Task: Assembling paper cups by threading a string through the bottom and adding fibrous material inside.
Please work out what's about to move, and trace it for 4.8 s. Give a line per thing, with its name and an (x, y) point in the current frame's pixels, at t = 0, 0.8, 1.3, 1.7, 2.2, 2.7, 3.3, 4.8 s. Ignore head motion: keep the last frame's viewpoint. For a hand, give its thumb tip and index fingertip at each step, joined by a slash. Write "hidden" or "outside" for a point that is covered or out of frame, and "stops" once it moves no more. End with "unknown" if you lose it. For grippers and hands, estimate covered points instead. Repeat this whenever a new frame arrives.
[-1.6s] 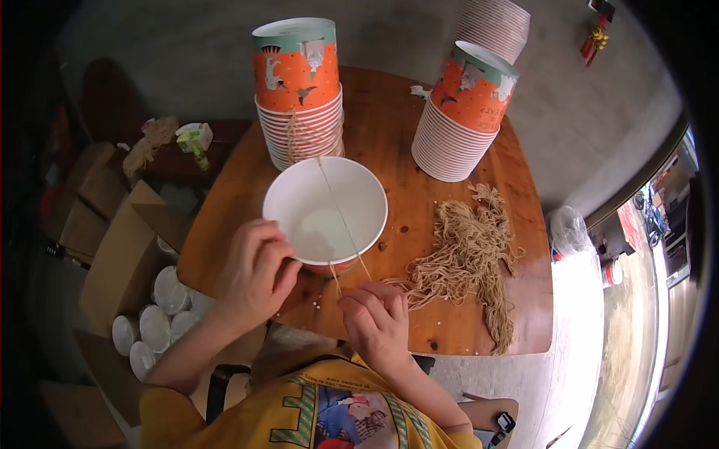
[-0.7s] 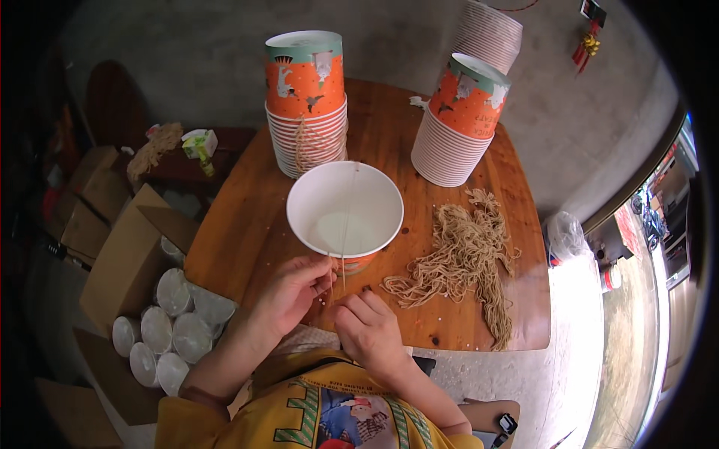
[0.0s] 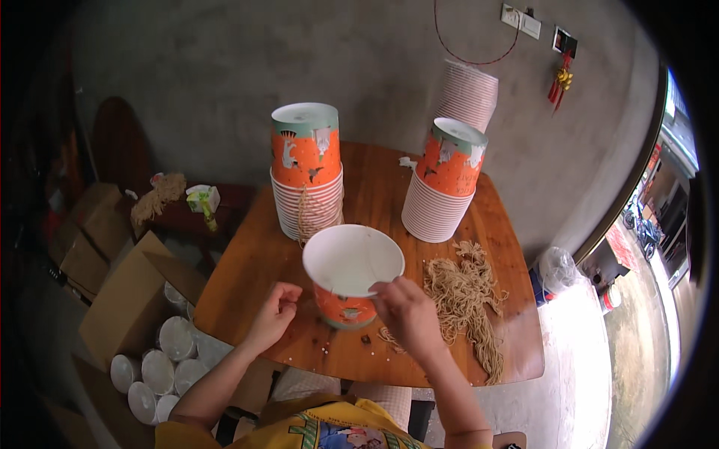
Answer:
orange printed paper cup: (352, 275) (314, 96) (317, 92) (312, 104) (307, 134) (310, 141) stops
orange printed paper cup: (452, 158) (452, 158) (452, 158) (452, 158) (452, 158) (452, 158) (452, 154) (364, 252)
piece of twine: (372, 273) (365, 137) (334, 142) (342, 157) (345, 181) (350, 187) hidden hidden
left hand: (297, 307)/(298, 291) (305, 146)/(263, 82) (308, 119)/(275, 83) (299, 125)/(270, 98) (300, 159)/(268, 135) (299, 171)/(271, 146) (302, 256)/(297, 235) (355, 291)/(373, 275)
right hand: (379, 299)/(377, 285) (393, 99)/(385, 91) (341, 115)/(361, 103) (339, 122)/(355, 112) (337, 150)/(349, 140) (351, 165)/(364, 147) (475, 145)/(476, 139) (416, 311)/(416, 308)

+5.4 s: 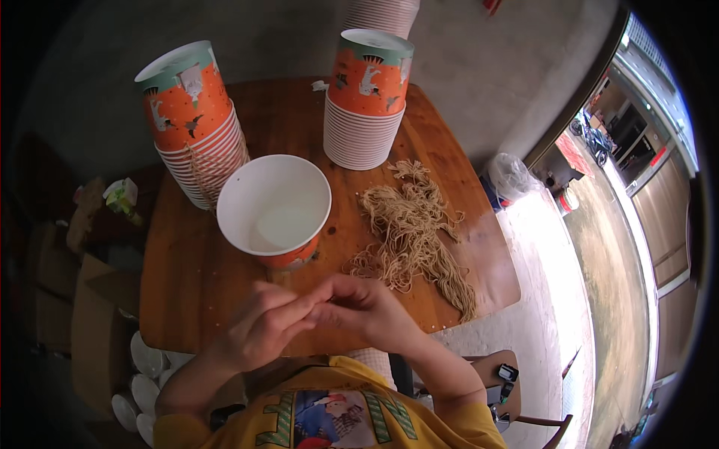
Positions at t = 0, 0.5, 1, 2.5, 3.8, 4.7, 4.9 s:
orange printed paper cup: (275, 211) (275, 211) (278, 209) (277, 207) (289, 217) stops
piece of twine: (326, 294) (277, 306) (322, 242) (310, 218) (340, 225) (354, 221) (355, 221)
left hand: (308, 320)/(313, 299) (272, 317)/(267, 309) (296, 245)/(306, 226) (303, 209)/(302, 209) (337, 234)/(333, 236) (340, 226)/(342, 228) (336, 232)/(342, 226)
right hand: (312, 309)/(305, 307) (285, 317)/(284, 319) (324, 244)/(328, 247) (312, 226)/(316, 224) (337, 173)/(328, 181) (348, 244)/(346, 235) (351, 243)/(348, 236)

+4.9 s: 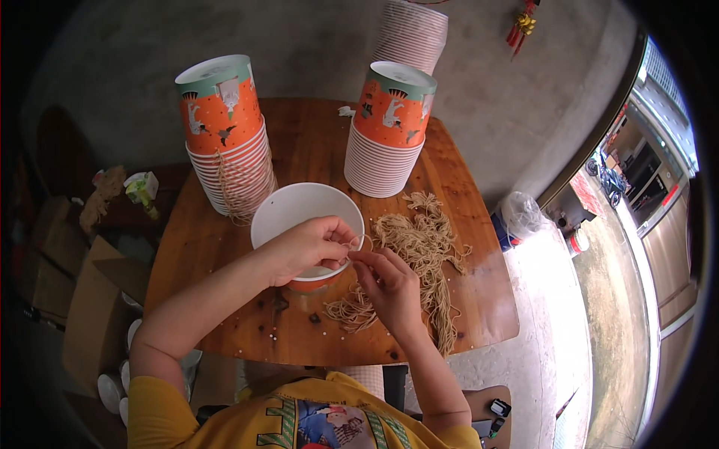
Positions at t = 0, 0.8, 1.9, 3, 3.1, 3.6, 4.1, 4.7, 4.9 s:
piece of twine: (366, 244) (356, 249) (356, 271) (362, 262) (363, 261) (357, 258) (353, 262) stops
left hand: (348, 252)/(353, 247) (348, 252)/(356, 234) (340, 258)/(342, 251) (345, 260)/(351, 232) (347, 261)/(353, 232) (347, 264)/(358, 235) (342, 254)/(345, 246) stops
right hand: (361, 264)/(358, 257) (357, 257)/(363, 252) (346, 270)/(356, 268) (358, 262)/(368, 256) (359, 263)/(368, 255) (358, 270)/(363, 266) (357, 269)/(362, 273) (354, 275)/(356, 276) (352, 273)/(357, 275)

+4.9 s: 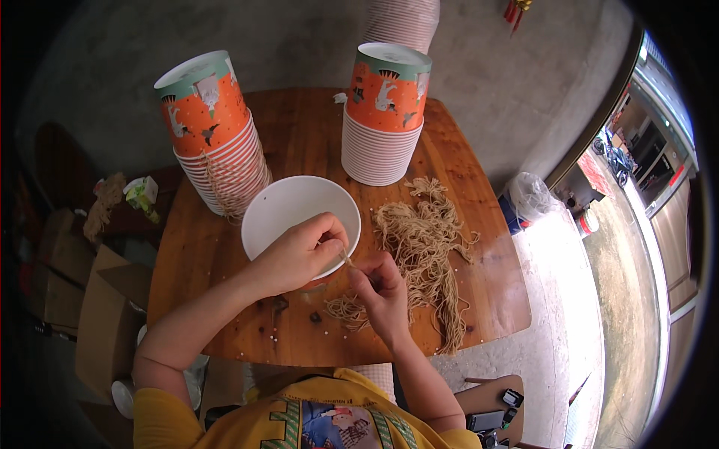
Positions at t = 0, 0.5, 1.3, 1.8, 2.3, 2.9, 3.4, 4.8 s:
orange printed paper cup: (301, 231) (301, 231) (301, 231) (301, 231) (289, 221) (289, 220) (310, 217) (317, 225)
piece of twine: (348, 262) (350, 257) (350, 268) (347, 279) (316, 294) (301, 307) (299, 307) (369, 181)
left hand: (338, 245)/(338, 245) (344, 248)/(342, 249) (339, 244)/(337, 244) (332, 260)/(326, 253) (294, 295)/(290, 289) (293, 269)/(301, 273) (293, 266)/(301, 272) (279, 271)/(288, 262)
right hand: (350, 270)/(356, 272) (350, 265)/(360, 257) (356, 284)/(360, 286) (349, 293)/(351, 291) (322, 322)/(326, 317) (312, 333)/(314, 329) (307, 329)/(312, 326) (444, 197)/(426, 159)

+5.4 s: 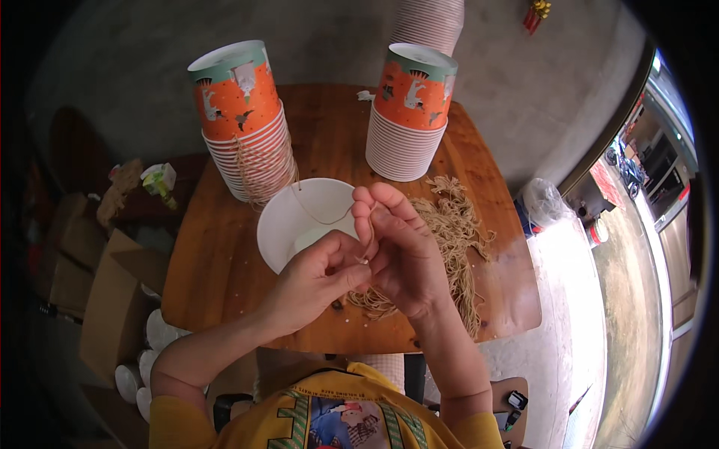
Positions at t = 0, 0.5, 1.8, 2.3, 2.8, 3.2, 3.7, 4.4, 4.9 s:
piece of twine: (343, 216) (376, 210) (378, 211) (364, 200) (366, 200) (365, 201) (371, 216) (364, 211) (315, 212)
left hand: (365, 268)/(365, 264) (333, 259)/(324, 255) (343, 285)/(337, 277) (328, 284)/(340, 267) (330, 284)/(342, 264) (338, 265)/(339, 264) (344, 248)/(341, 245) (358, 258)/(361, 250) (369, 245)/(371, 244)
right hand: (388, 210)/(375, 187) (418, 232)/(416, 213) (353, 292)/(359, 290) (347, 283)/(355, 279) (345, 280)/(354, 276) (347, 277)/(354, 272) (357, 265)/(362, 258) (380, 231)/(374, 232) (394, 249)/(390, 242)

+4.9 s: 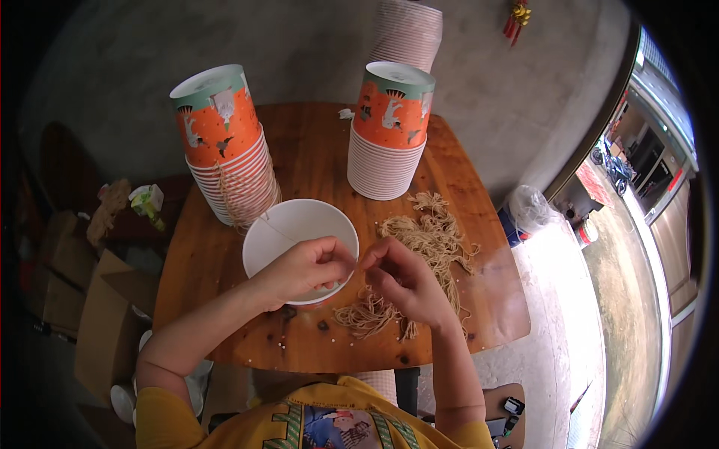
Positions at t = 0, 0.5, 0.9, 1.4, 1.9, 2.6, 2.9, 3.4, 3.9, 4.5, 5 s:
piece of twine: (294, 239) (339, 241) (310, 235) (293, 235) (294, 241) (298, 243) stops
left hand: (349, 270)/(351, 268) (353, 275)/(354, 279) (356, 271)/(357, 277) (348, 269)/(355, 266) (348, 275)/(351, 265) (343, 282)/(349, 273) (341, 280)/(343, 273) (344, 281)/(346, 265) (348, 275)/(350, 250) (347, 280)/(350, 259) (343, 278)/(342, 272)
right hand: (373, 273)/(369, 267) (373, 253)/(370, 248) (368, 281)/(371, 272) (356, 291)/(354, 281) (353, 284)/(361, 278) (356, 284)/(363, 283) (354, 287)/(364, 286) (352, 288)/(360, 288) (362, 282)/(369, 275) (360, 287)/(365, 284) (355, 298)/(360, 296)

